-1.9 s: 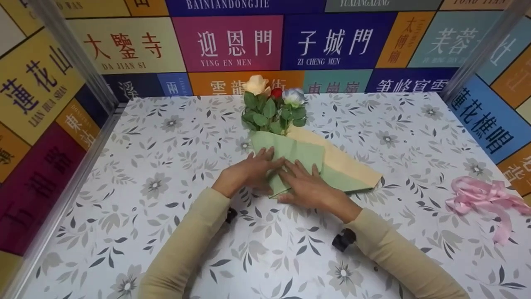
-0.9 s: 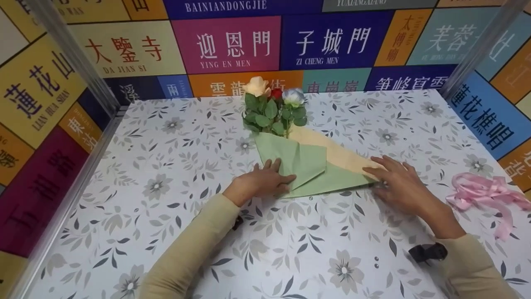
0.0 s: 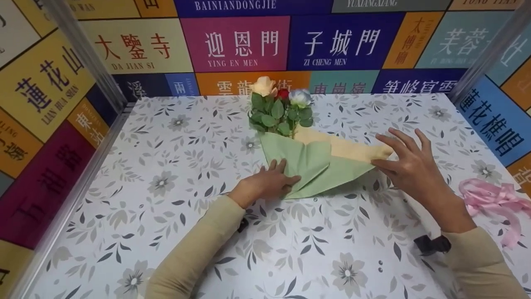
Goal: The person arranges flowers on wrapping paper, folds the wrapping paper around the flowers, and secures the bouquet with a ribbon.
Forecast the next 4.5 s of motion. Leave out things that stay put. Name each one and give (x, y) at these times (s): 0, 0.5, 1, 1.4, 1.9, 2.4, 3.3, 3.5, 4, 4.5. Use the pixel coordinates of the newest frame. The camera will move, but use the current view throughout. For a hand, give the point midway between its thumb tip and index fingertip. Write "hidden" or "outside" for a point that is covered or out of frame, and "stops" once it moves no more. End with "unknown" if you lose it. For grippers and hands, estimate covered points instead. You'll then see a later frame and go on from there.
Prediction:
green and cream wrapping paper: (314, 164) (307, 162) (301, 159) (295, 158) (290, 159) (288, 168) (280, 157) stops
left hand: (301, 178) (304, 181) (311, 183) (307, 183) (301, 173) (286, 158) (274, 168) (287, 166) (302, 167) (299, 171)
right hand: (379, 161) (358, 139) (346, 136) (335, 131) (308, 128) (276, 138) (297, 163) (296, 165) (296, 165) (292, 167)

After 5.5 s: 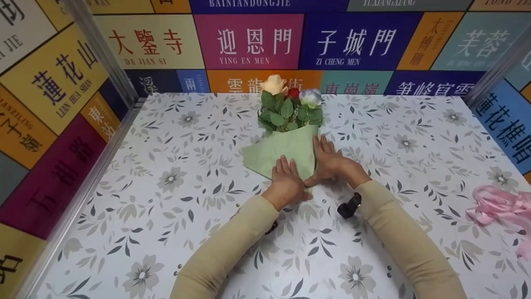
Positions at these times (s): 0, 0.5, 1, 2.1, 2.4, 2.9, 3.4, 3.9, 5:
right hand: (314, 155) (324, 140) (330, 129) (330, 131) (330, 130) (330, 129) (332, 129) (323, 161) (325, 152)

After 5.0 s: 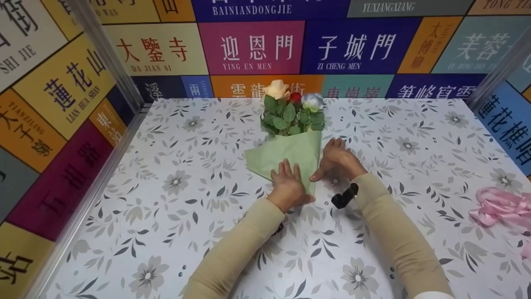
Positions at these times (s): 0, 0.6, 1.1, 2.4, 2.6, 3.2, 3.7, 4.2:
green and cream wrapping paper: (290, 159) (290, 158) (290, 158) (291, 159) (291, 158) (286, 158) (273, 157) (254, 156)
bunch of roses: (292, 110) (292, 110) (292, 110) (292, 110) (292, 110) (292, 109) (284, 109) (267, 107)
left hand: (310, 177) (310, 178) (311, 178) (310, 177) (310, 177) (303, 176) (288, 175) (268, 174)
right hand: (327, 154) (333, 138) (334, 132) (340, 126) (339, 127) (352, 139) (421, 152) (450, 168)

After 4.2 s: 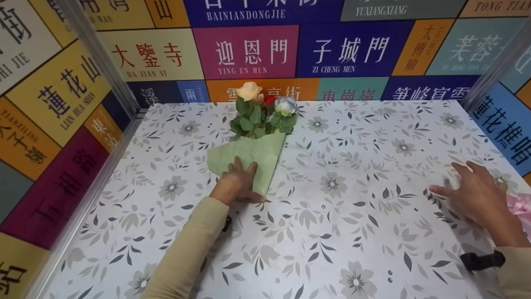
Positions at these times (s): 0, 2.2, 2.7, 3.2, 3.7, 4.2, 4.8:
green and cream wrapping paper: (250, 160) (168, 161) stops
bunch of roses: (263, 111) (185, 113) stops
pink satin ribbon: (519, 209) (465, 189) (433, 182) (361, 181) (328, 185) (318, 179) (305, 180)
left hand: (264, 178) (193, 155) (227, 158) (279, 165) (317, 175) (315, 176) (282, 154)
right hand: (445, 169) (479, 182) (443, 165) (371, 165) (327, 161) (320, 152) (338, 158)

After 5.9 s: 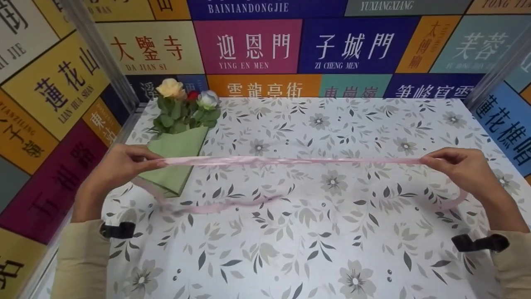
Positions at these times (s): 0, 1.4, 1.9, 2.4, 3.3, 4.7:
pink satin ribbon: (292, 161) (323, 195) (325, 201) stops
left hand: (171, 160) (136, 191) (142, 191) (135, 167) (152, 151) (166, 154)

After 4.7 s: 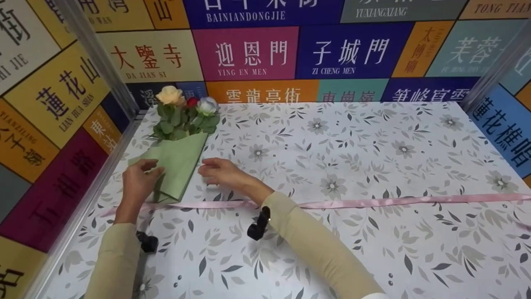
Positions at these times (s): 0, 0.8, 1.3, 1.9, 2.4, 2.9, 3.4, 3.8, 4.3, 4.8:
green and cream wrapping paper: (173, 163) (171, 163) (174, 165) (187, 159) (200, 154) (203, 161) (206, 162) (207, 162) (212, 159) (228, 148)
bunch of roses: (185, 115) (185, 115) (188, 116) (196, 111) (202, 102) (204, 113) (205, 115) (205, 115) (205, 106) (209, 82)
left hand: (166, 161) (172, 169) (177, 169) (189, 163) (193, 149) (210, 145) (209, 152) (206, 159) (203, 147) (219, 136)
right hand: (208, 163) (196, 166) (196, 164) (208, 162) (216, 153) (223, 159) (223, 154) (217, 159) (223, 154) (240, 146)

